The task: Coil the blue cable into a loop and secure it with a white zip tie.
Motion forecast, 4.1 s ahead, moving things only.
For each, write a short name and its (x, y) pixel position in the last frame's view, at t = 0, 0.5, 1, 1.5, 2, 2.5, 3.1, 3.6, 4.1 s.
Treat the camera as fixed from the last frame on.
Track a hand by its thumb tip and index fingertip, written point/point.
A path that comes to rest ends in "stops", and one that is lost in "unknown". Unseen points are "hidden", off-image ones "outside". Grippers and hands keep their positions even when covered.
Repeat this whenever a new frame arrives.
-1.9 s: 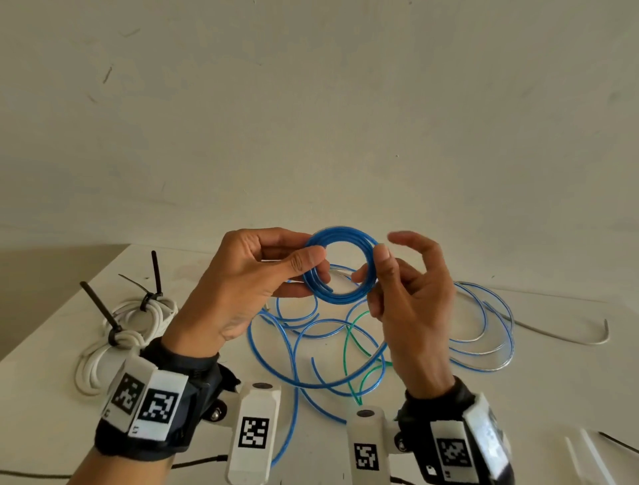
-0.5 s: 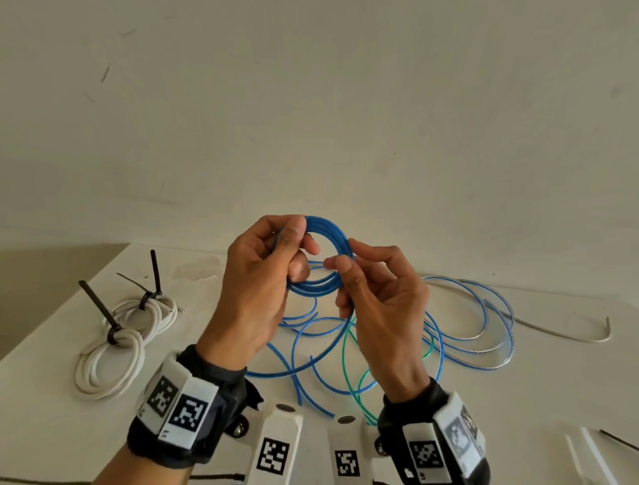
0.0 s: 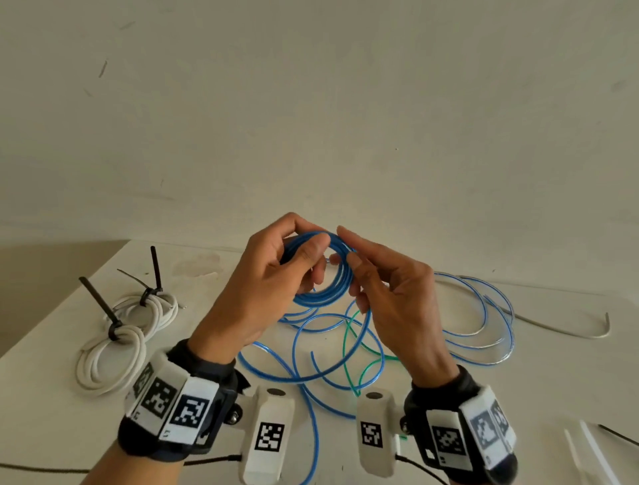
blue cable: (318, 270) (320, 256) (309, 261) (325, 290) (325, 247) (327, 300) (315, 254) (309, 263) (315, 255)
left hand: (320, 238)/(323, 247) (316, 227)/(316, 230) (305, 221)/(308, 233) (330, 253)/(330, 272) (289, 214)/(317, 227) (343, 254)/(329, 292) (288, 208)/(309, 241) (302, 213)/(306, 248) (281, 210)/(306, 232)
right hand: (354, 256)/(346, 230) (353, 258)/(358, 249) (352, 250)/(343, 239) (351, 267)/(343, 250) (362, 253)/(363, 241) (357, 274)/(346, 262) (348, 257)/(349, 244) (348, 253)/(343, 229) (350, 256)/(351, 244)

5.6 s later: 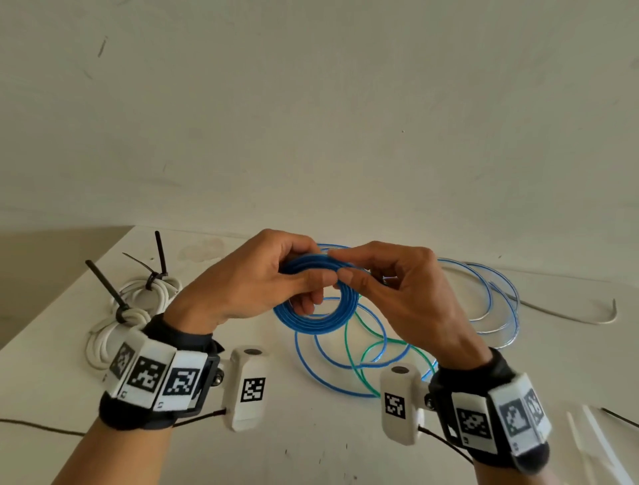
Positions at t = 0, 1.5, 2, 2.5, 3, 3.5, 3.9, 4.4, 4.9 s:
blue cable: (316, 294) (312, 237) (331, 252) (324, 251) (322, 236) (343, 295) (426, 345) (505, 433) (480, 416)
white zip tie: (603, 440) (603, 440) (603, 440) (603, 440) (603, 440) (603, 440) (619, 459) (636, 478) (609, 387)
left hand: (332, 276)/(328, 280) (312, 197)/(307, 221) (323, 216)/(325, 228) (319, 207)/(313, 222) (297, 192)/(300, 216) (339, 248)/(351, 279) (428, 292)/(425, 328) (520, 384)/(516, 418) (489, 366)/(487, 400)
right hand: (343, 270)/(333, 252) (375, 230)/(367, 226) (368, 244)/(373, 234) (370, 232)/(369, 227) (346, 246)/(363, 226) (361, 281)/(360, 260) (448, 330)/(454, 310) (591, 419)/(625, 437) (572, 352)/(584, 373)

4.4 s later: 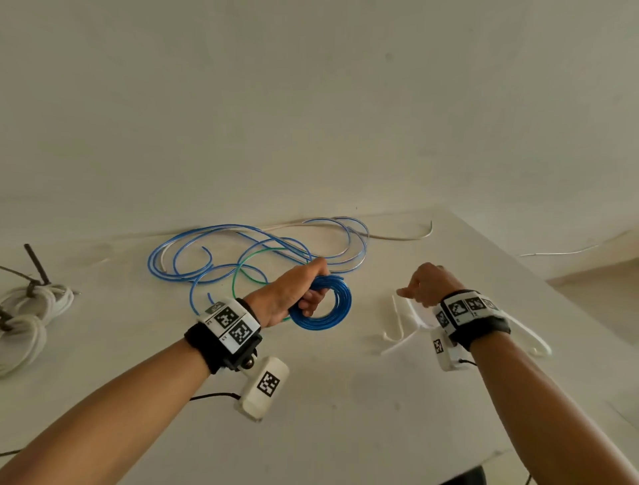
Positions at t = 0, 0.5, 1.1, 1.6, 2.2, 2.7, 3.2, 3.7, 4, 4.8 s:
blue cable: (321, 303) (308, 299) (212, 250) (175, 231) (171, 230) (168, 216) (206, 244) (213, 246) (217, 252) (181, 231)
white zip tie: (413, 313) (382, 263) (226, 233) (199, 214) (189, 220) (201, 221) (232, 225) (234, 225) (238, 224) (190, 217)
left hand: (327, 273)/(322, 291) (315, 270)/(310, 288) (223, 231)/(223, 240) (190, 215)/(188, 225) (189, 213)/(190, 223) (203, 214)/(201, 222) (228, 236)/(225, 244) (239, 225)/(230, 247) (243, 233)/(235, 249) (190, 203)/(195, 228)
right hand: (399, 293)/(415, 295) (373, 252)/(380, 262) (236, 244)/(243, 241) (209, 218)/(207, 235) (202, 223)/(202, 243) (210, 210)/(211, 228) (245, 199)/(242, 207) (250, 200)/(245, 208) (254, 200)/(247, 207) (213, 237)/(209, 238)

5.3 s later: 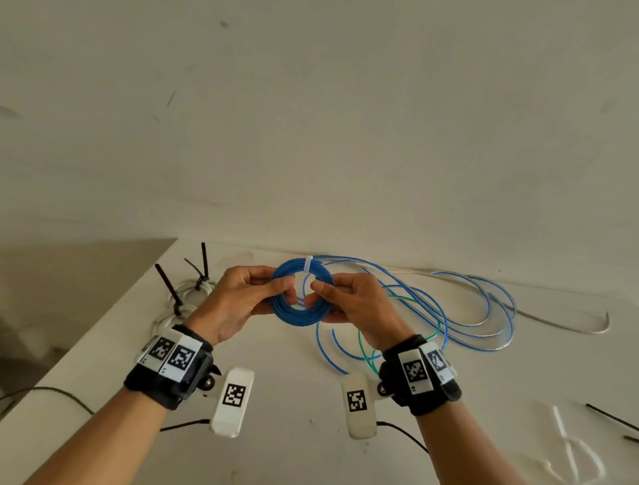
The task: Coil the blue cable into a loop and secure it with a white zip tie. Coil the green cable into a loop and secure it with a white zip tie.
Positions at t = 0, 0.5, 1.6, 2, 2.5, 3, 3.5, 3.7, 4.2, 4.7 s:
blue cable: (302, 292) (202, 348) (177, 351) (169, 352) stops
white zip tie: (308, 264) (194, 313) (184, 322) stops
green cable: (394, 315) (394, 315) (394, 315) (382, 322) (386, 268) (384, 242) (352, 253) (357, 253) (346, 266) (361, 286)
left hand: (289, 281)/(294, 278) (209, 335)/(225, 332) (244, 340)/(236, 343) (379, 348)/(368, 339) (355, 277)/(337, 288) (333, 235)/(333, 258) (310, 237)/(321, 253) (321, 256)/(324, 263) (329, 254)/(334, 248) (340, 280)/(341, 296)
right hand: (318, 282)/(312, 290) (221, 347)/(200, 336) (305, 327)/(314, 319) (361, 318)/(368, 326) (460, 255)/(458, 258) (471, 247)/(460, 240) (361, 278)/(361, 263) (381, 265)/(378, 267) (390, 252)/(410, 284) (377, 259)/(377, 260)

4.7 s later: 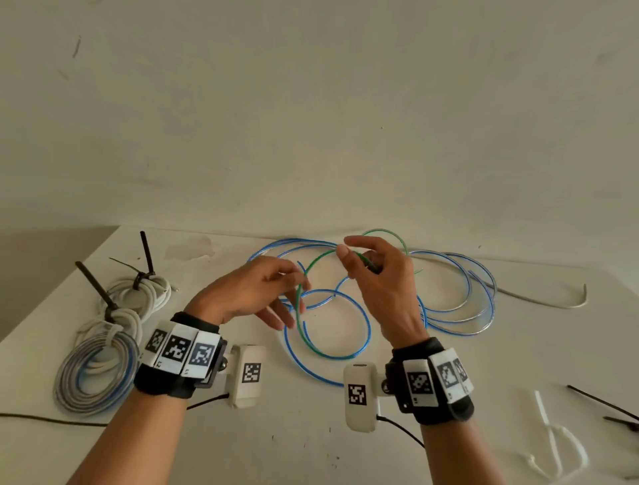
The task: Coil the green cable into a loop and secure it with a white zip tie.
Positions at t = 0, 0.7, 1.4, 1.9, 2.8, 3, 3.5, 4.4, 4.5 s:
green cable: (329, 275) (300, 250) (307, 246) (321, 244) (333, 261) (331, 287) (325, 290) (325, 306) (318, 305)
left hand: (303, 271)/(306, 289) (254, 208)/(270, 225) (260, 215)/(278, 229) (277, 222)/(294, 236) (334, 240)/(331, 222) (331, 274)/(334, 255) (324, 277)/(327, 265) (318, 293)/(321, 275) (319, 288)/(319, 274)
right hand: (345, 245)/(345, 246) (295, 288)/(303, 274) (332, 244)/(342, 238) (332, 246)/(338, 243) (351, 244)/(344, 239) (340, 265)/(332, 264) (327, 267)/(331, 262) (323, 265)/(320, 268) (322, 273)/(320, 271)

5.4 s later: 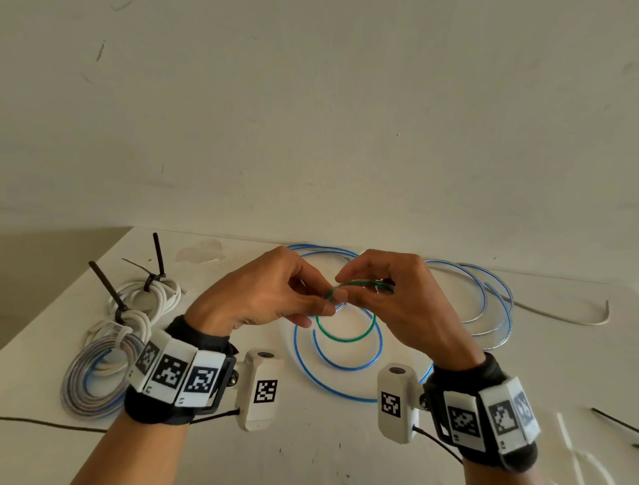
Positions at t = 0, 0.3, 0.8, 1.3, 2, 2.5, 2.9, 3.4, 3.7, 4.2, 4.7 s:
green cable: (345, 311) (333, 268) (332, 298) (324, 272) (328, 295) (317, 252) (331, 276) (322, 248) (334, 277) (326, 248) (335, 284)
left hand: (335, 306)/(341, 299) (315, 260)/(321, 252) (343, 240)/(337, 284) (335, 229)/(313, 266) (327, 260)/(328, 289) (290, 221)/(305, 238) (322, 238)/(327, 270) (297, 209)/(290, 241) (325, 232)/(328, 271) (305, 202)/(301, 245) (344, 235)/(334, 273)
right hand: (335, 291)/(341, 280) (354, 255)/(357, 249) (342, 270)/(341, 267) (361, 243)/(362, 247) (339, 277)/(335, 276) (334, 259)/(345, 258) (342, 268)/(351, 268) (348, 251)/(348, 250) (350, 258)/(344, 251) (354, 248)/(347, 241) (346, 262)/(339, 251)

